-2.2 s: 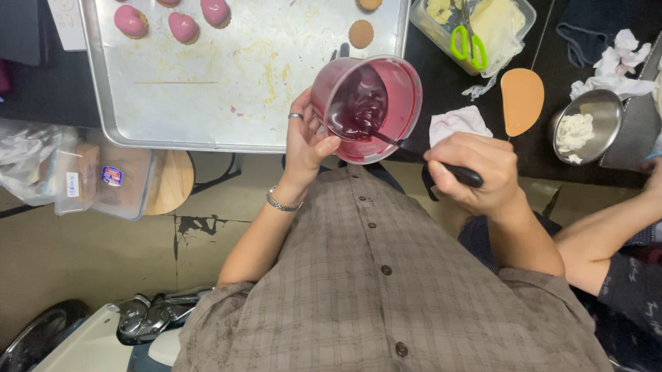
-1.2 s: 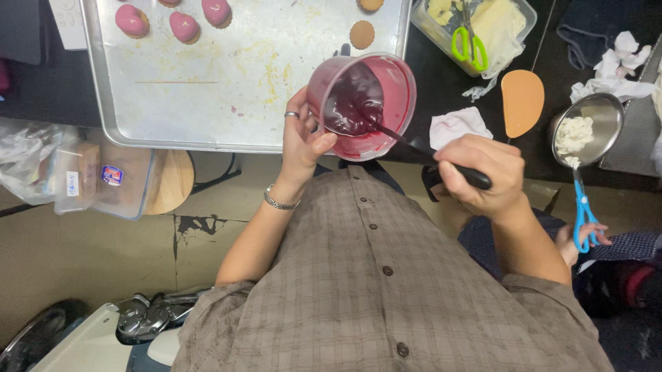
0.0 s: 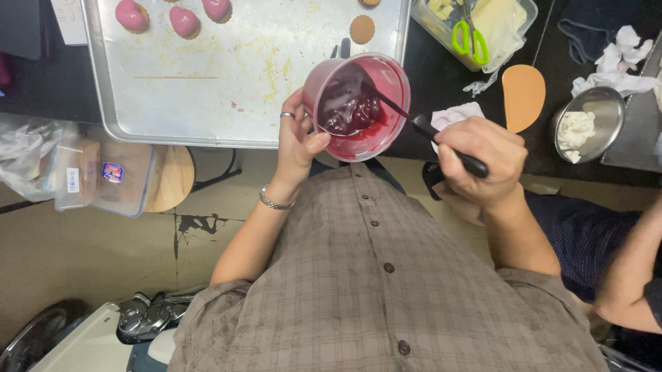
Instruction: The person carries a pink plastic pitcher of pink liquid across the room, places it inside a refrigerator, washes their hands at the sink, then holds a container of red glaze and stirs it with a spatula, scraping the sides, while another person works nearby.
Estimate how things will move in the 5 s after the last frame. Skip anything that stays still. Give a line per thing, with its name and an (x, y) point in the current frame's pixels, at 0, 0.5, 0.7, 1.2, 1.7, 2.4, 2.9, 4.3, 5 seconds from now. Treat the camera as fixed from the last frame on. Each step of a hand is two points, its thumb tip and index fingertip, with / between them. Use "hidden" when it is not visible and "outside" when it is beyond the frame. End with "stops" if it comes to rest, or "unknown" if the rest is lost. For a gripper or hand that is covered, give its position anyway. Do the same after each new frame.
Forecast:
clear plastic tub of red glaze: (357, 106) (364, 107) (357, 103) (363, 109) (359, 105) (373, 115) (371, 112) (372, 109) (370, 106)
black-handled metal spatula: (422, 125) (397, 128) (404, 138) (402, 129) (388, 159) (404, 134) (397, 162) (413, 148) (408, 140)
left hand: (326, 135)/(306, 85) (328, 137)/(313, 87) (322, 135)/(306, 84) (326, 139)/(312, 88) (322, 138)/(306, 84) (334, 144)/(317, 89) (334, 142)/(317, 85) (338, 141)/(318, 83) (334, 137)/(316, 79)
right hand: (444, 144)/(447, 142) (416, 147)/(419, 143) (417, 155)/(420, 154) (416, 148)/(420, 144) (404, 177)/(406, 172) (419, 154)/(425, 147) (413, 178)/(417, 174) (430, 165)/(434, 161) (427, 156)/(432, 151)

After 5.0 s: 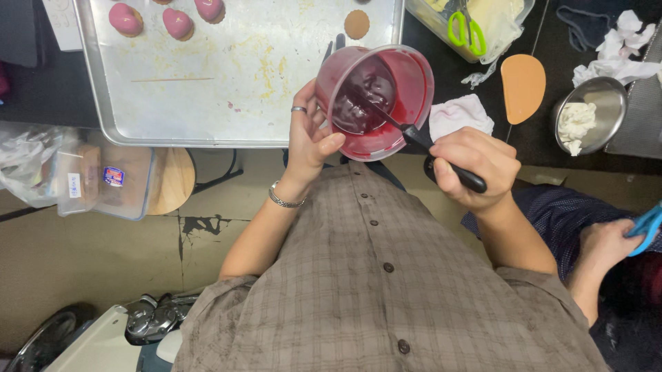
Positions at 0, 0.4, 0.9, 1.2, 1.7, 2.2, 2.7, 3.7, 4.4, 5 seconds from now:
clear plastic tub of red glaze: (374, 102) (369, 96) (372, 99) (373, 105) (366, 99) (364, 100) (367, 108) (371, 111) (360, 105) (354, 106)
black-handled metal spatula: (416, 136) (447, 145) (419, 150) (435, 131) (436, 131) (393, 159) (400, 142) (406, 140) (429, 145) (415, 147)
left hand: (339, 136)/(318, 78) (337, 128)/(316, 76) (336, 129)/(319, 75) (338, 134)/(321, 79) (329, 128)/(317, 77) (325, 132)/(311, 79) (326, 139)/(316, 85) (333, 139)/(316, 85) (327, 136)/(307, 81) (325, 139)/(303, 82)
right hand: (435, 152)/(440, 146) (479, 157)/(483, 149) (440, 162)/(444, 159) (459, 149)/(464, 142) (461, 145)/(467, 139) (410, 175)/(412, 173) (417, 159)/(421, 155) (426, 157)/(430, 154) (454, 157)/(457, 150) (437, 156)/(442, 153)

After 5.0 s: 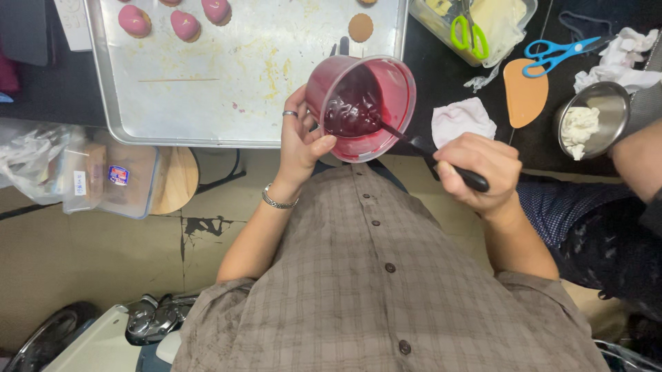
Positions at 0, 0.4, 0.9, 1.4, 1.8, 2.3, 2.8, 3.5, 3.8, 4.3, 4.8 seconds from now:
clear plastic tub of red glaze: (361, 107) (364, 104) (365, 108) (363, 104) (375, 111) (368, 106) (374, 107) (373, 106) (371, 106) stops
black-handled metal spatula: (421, 147) (398, 159) (407, 152) (400, 151) (397, 141) (413, 159) (420, 160) (422, 142) (418, 142) (446, 142) (411, 163)
right hand: (443, 156)/(448, 152) (412, 176)/(414, 171) (421, 170)/(426, 165) (411, 171)/(418, 165) (413, 163)/(419, 155) (434, 173)/(438, 170) (442, 173)/(445, 165) (453, 163)/(453, 155) (444, 163)/(449, 159) (466, 160)/(470, 152) (434, 179)/(439, 176)

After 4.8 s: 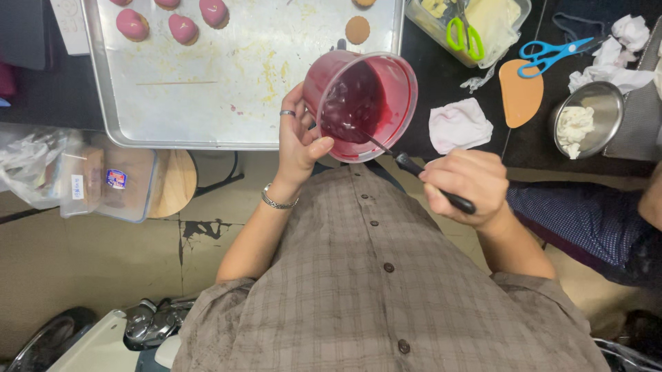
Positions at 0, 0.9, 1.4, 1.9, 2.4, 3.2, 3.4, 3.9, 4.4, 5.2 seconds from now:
black-handled metal spatula: (404, 162) (417, 141) (418, 133) (415, 134) (411, 138) (405, 148) (396, 138) (393, 159) (401, 132) (397, 156)
right hand: (427, 178)/(433, 174) (435, 162)/(441, 157) (430, 158)/(436, 153) (427, 156)/(432, 150) (424, 159)/(429, 156) (417, 166)/(420, 161) (413, 165)/(416, 156) (408, 179)/(412, 173) (415, 159)/(417, 153) (413, 174)/(418, 169)

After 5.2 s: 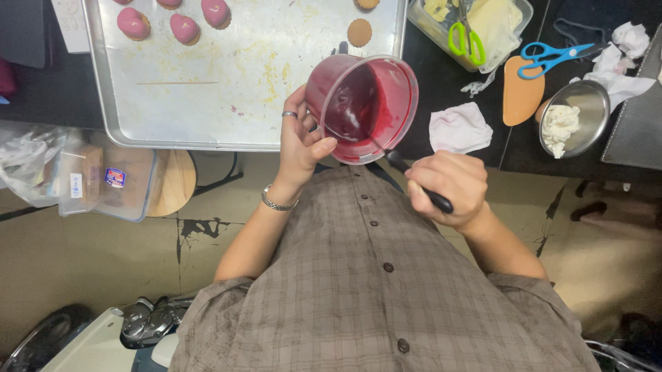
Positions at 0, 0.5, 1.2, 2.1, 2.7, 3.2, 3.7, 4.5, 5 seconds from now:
clear plastic tub of red glaze: (362, 109) (360, 104) (363, 104) (365, 97) (373, 101) (368, 100) (368, 105) stops
black-handled metal spatula: (395, 159) (385, 163) (414, 157) (440, 152) (444, 144) (448, 145) (443, 155) (437, 169) (433, 166)
right hand: (410, 178)/(415, 172) (404, 183)/(408, 178) (436, 168)/(438, 164) (477, 171)/(478, 161) (477, 167)/(478, 157) (477, 166)/(481, 160) (471, 168)/(475, 162) (454, 183)/(460, 178) (452, 183)/(457, 179)

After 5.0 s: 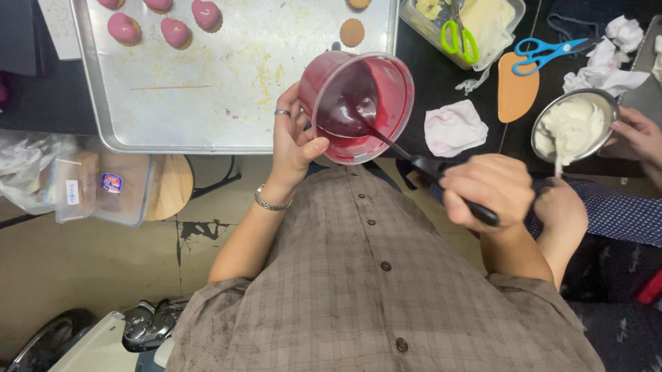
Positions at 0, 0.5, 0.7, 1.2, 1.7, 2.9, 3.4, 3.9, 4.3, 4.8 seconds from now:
clear plastic tub of red glaze: (357, 106) (358, 105) (360, 101) (365, 98) (363, 95) (362, 99) (372, 105) (369, 106) (370, 109) (371, 111)
black-handled metal spatula: (424, 165) (431, 168) (422, 157) (426, 171) (432, 178) (444, 163) (412, 139) (412, 169) (401, 175) (406, 148)
left hand: (325, 140)/(302, 81) (325, 141)/(302, 79) (325, 138)/(302, 74) (332, 136)/(306, 68) (327, 136)/(301, 67) (328, 141)/(301, 70) (336, 144)/(313, 76) stops
right hand: (443, 182)/(448, 179) (453, 184)/(459, 179) (447, 181)/(451, 177) (452, 195)/(456, 189) (462, 205)/(467, 197) (474, 194)/(479, 183) (430, 168)/(439, 161) (429, 183)/(434, 181) (419, 193)/(425, 191) (414, 180)/(422, 174)

